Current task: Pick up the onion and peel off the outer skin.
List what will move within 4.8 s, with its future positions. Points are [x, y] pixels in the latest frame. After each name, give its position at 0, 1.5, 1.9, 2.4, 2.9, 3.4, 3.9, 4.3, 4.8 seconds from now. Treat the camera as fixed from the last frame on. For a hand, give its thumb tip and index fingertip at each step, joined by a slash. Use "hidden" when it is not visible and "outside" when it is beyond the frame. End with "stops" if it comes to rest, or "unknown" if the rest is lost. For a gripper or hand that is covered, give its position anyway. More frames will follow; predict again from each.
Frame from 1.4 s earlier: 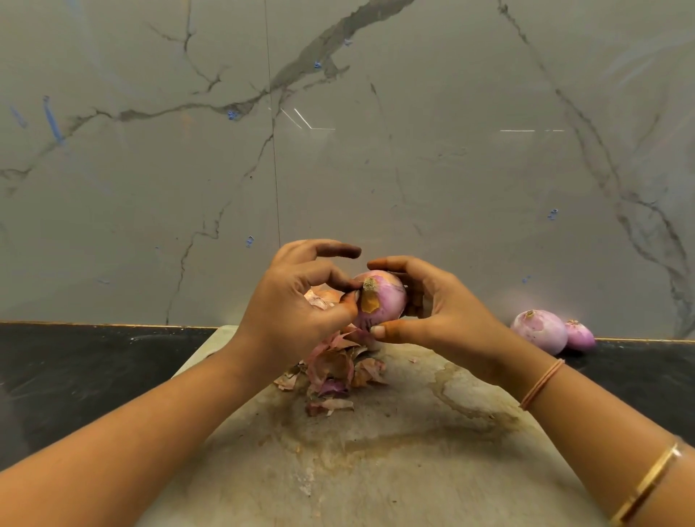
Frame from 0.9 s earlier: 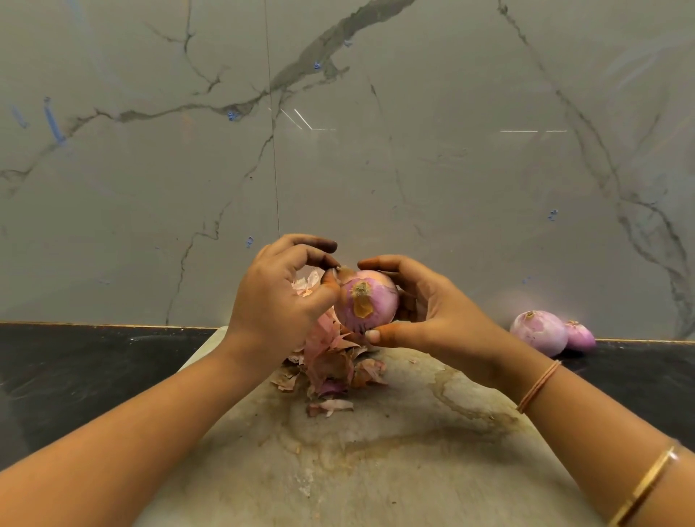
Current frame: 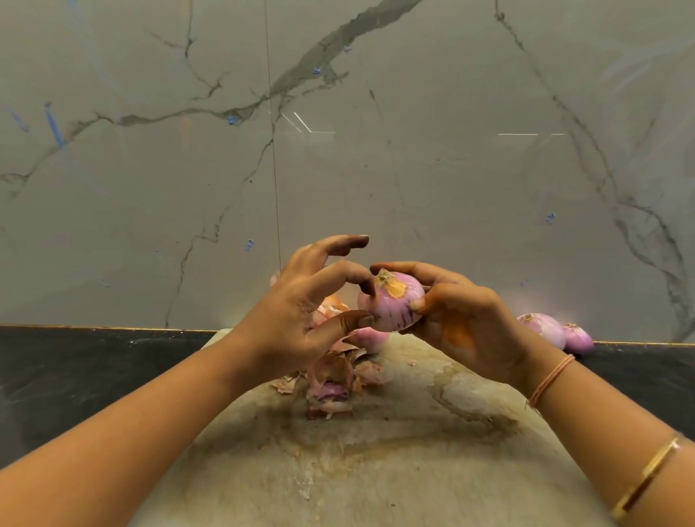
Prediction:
partly peeled red onion: [391, 301] [382, 297] [381, 298] [379, 301] [380, 300] [373, 305] [386, 291] [384, 294] [381, 299]
left hand: [372, 316]/[383, 289] [364, 310]/[356, 291] [347, 301]/[354, 298] [367, 304]/[367, 288] [364, 306]/[365, 288] [337, 293]/[351, 293] [360, 297]/[358, 294] [336, 281]/[341, 290] [353, 282]/[353, 290]
right hand: [415, 308]/[366, 277] [365, 315]/[373, 266] [367, 316]/[373, 264] [357, 323]/[368, 270] [361, 320]/[371, 268] [356, 329]/[363, 274] [366, 312]/[378, 262] [369, 314]/[380, 263] [366, 316]/[374, 266]

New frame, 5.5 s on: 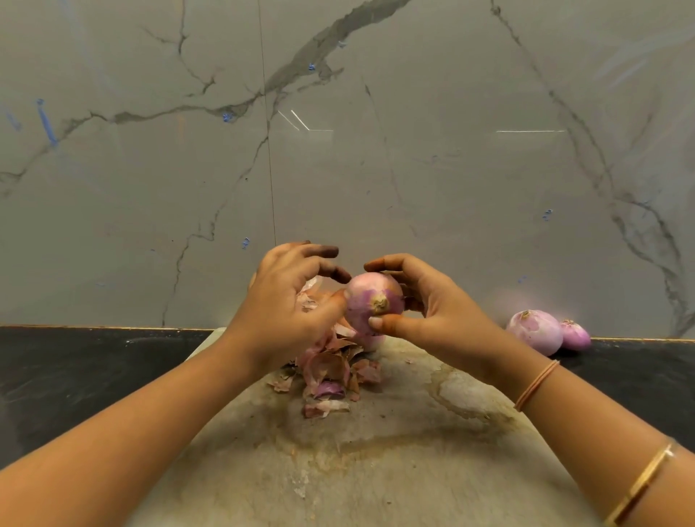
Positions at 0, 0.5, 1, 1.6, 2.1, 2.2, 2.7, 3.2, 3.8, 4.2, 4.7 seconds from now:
partly peeled red onion: [374, 302] [368, 317] [365, 315] [375, 304] [368, 311] [368, 312] [369, 311] [372, 301] [374, 296] [387, 295] [388, 294]
left hand: [353, 292]/[358, 278] [340, 308]/[357, 302] [336, 296]/[355, 293] [343, 289]/[345, 292] [345, 310]/[356, 307] [344, 312]/[358, 308] [349, 286]/[349, 281] [318, 278]/[321, 278] [314, 274]/[312, 284] [368, 306]/[374, 273] [367, 299]/[365, 288]
right hand: [362, 322]/[360, 269] [356, 336]/[349, 283] [355, 332]/[352, 279] [360, 323]/[362, 272] [360, 330]/[356, 277] [360, 332]/[357, 279] [361, 330]/[358, 279] [369, 319]/[365, 269] [375, 316]/[368, 265] [399, 287]/[365, 280] [398, 280]/[360, 282]

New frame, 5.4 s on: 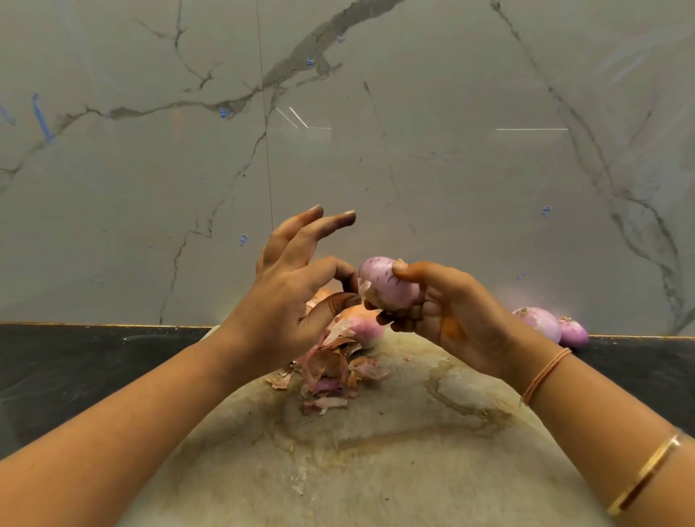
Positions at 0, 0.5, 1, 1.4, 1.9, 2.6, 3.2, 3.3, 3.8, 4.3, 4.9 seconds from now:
partly peeled red onion: [388, 284] [399, 270] [381, 289] [383, 282] [381, 278] [360, 305] [363, 278] [363, 277] [368, 287] [366, 299] [367, 300]
left hand: [356, 294]/[361, 287] [336, 290]/[358, 273] [359, 291]/[364, 262] [351, 284]/[358, 273] [316, 279]/[344, 245] [365, 307]/[367, 266] [356, 294]/[351, 255] [354, 288]/[352, 258] [356, 303]/[360, 271] [350, 301]/[355, 281] [350, 301]/[358, 280]
right hand: [397, 271]/[360, 281] [411, 252]/[375, 269] [393, 279]/[366, 285] [396, 270]/[361, 275] [364, 278]/[387, 245] [357, 321]/[357, 238] [363, 291]/[361, 239] [350, 309]/[358, 233] [354, 313]/[360, 235] [355, 324]/[356, 250] [353, 319]/[356, 249]

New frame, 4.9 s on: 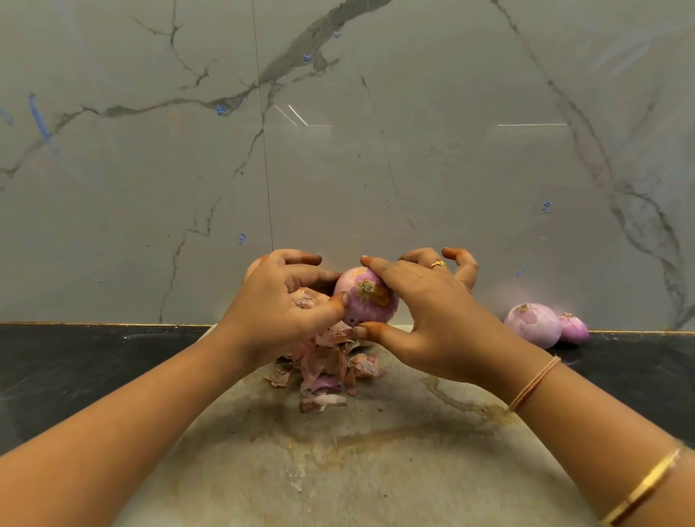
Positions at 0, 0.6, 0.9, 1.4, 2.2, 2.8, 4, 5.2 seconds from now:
partly peeled red onion: [365, 297] [360, 303] [362, 302] [374, 286] [374, 282] [382, 285] [381, 278] [387, 295]
left hand: [347, 298]/[356, 277] [327, 290]/[344, 284] [338, 290]/[346, 283] [356, 281]/[349, 275] [336, 274]/[337, 279] [359, 285]/[355, 274] [318, 273]/[319, 279] [372, 304]/[371, 287]
right hand: [351, 316]/[354, 246] [344, 326]/[346, 256] [344, 323]/[349, 254] [347, 309]/[363, 250] [351, 302]/[365, 243] [356, 308]/[363, 253] [360, 300]/[369, 245] [399, 302]/[368, 266]

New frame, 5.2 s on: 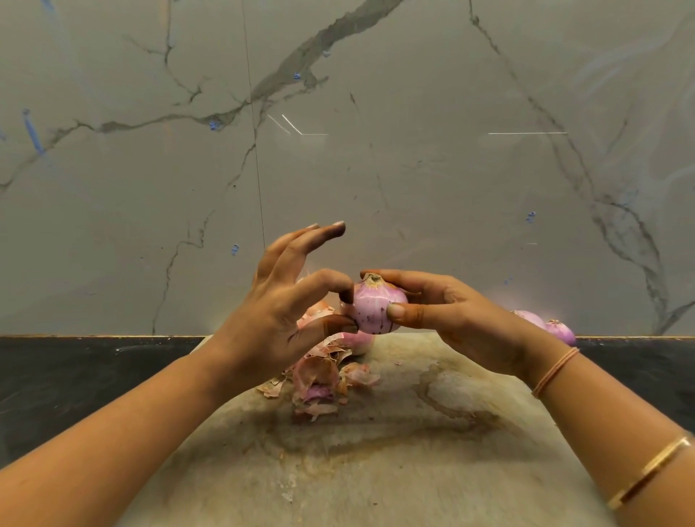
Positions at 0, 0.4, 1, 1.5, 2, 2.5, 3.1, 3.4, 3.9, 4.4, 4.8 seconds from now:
partly peeled red onion: [377, 305] [372, 298] [371, 299] [380, 291] [377, 313] [378, 312] [371, 303] [372, 302] [384, 288] [375, 296] [379, 293]
left hand: [361, 315]/[360, 297] [351, 301]/[341, 290] [344, 303]/[343, 307] [333, 302]/[331, 285] [355, 328]/[370, 295] [357, 326]/[367, 300] [358, 312]/[340, 307] [340, 293]/[337, 301] [354, 306]/[351, 265] [358, 300]/[361, 277] [355, 301]/[362, 287]
right hand: [388, 312]/[359, 276] [365, 324]/[362, 264] [362, 327]/[356, 264] [380, 324]/[369, 267] [394, 330]/[357, 287] [391, 330]/[357, 284] [350, 336]/[353, 266] [352, 331]/[351, 265] [394, 296]/[361, 276] [386, 299]/[352, 290] [386, 296]/[352, 288]

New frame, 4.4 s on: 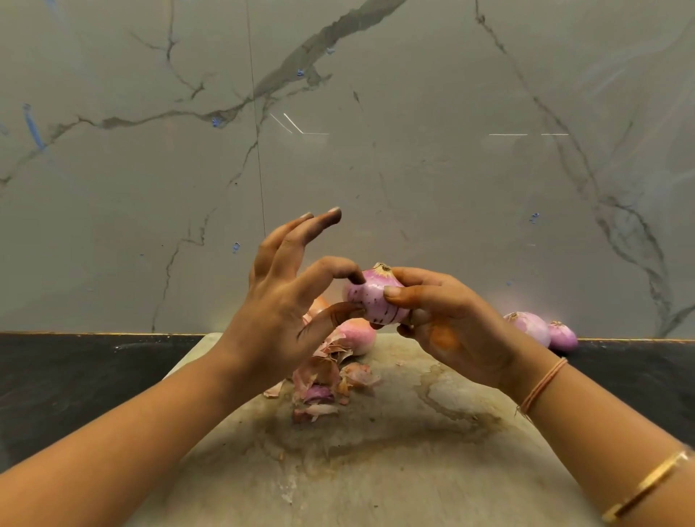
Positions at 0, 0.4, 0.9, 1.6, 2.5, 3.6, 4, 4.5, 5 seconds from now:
partly peeled red onion: [378, 296] [382, 293] [389, 274] [385, 298] [399, 280] [363, 318] [362, 319] [362, 325] [363, 326]
left hand: [360, 300]/[364, 276] [358, 301]/[364, 286] [343, 296]/[343, 289] [362, 305]/[356, 283] [347, 304]/[347, 299] [336, 309]/[352, 306] [349, 322]/[356, 314] [337, 325]/[355, 324] [343, 321]/[357, 321]
right hand: [388, 298]/[354, 289] [389, 296]/[354, 287] [389, 281]/[358, 279] [392, 270]/[363, 280] [408, 247]/[366, 282] [360, 348]/[340, 286] [364, 349]/[342, 285] [361, 357]/[340, 294] [357, 354]/[337, 292]

